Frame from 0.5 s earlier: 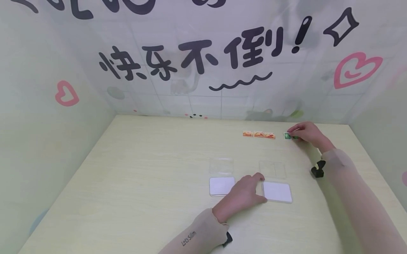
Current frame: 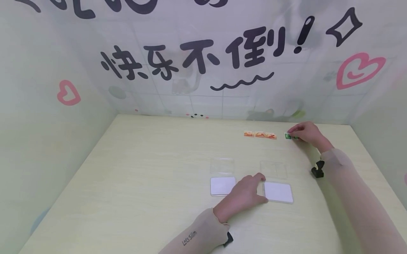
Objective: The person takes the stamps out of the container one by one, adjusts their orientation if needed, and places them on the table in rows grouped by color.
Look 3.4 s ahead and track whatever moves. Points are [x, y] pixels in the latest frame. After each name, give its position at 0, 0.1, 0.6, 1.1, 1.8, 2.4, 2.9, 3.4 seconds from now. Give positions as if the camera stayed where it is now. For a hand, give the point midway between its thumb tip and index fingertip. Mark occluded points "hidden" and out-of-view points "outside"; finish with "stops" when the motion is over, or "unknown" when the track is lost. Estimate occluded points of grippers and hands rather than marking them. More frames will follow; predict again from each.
left hand: [260, 191] [260, 191] [260, 191] [260, 191] [261, 190] [254, 182] [243, 168] [235, 161]

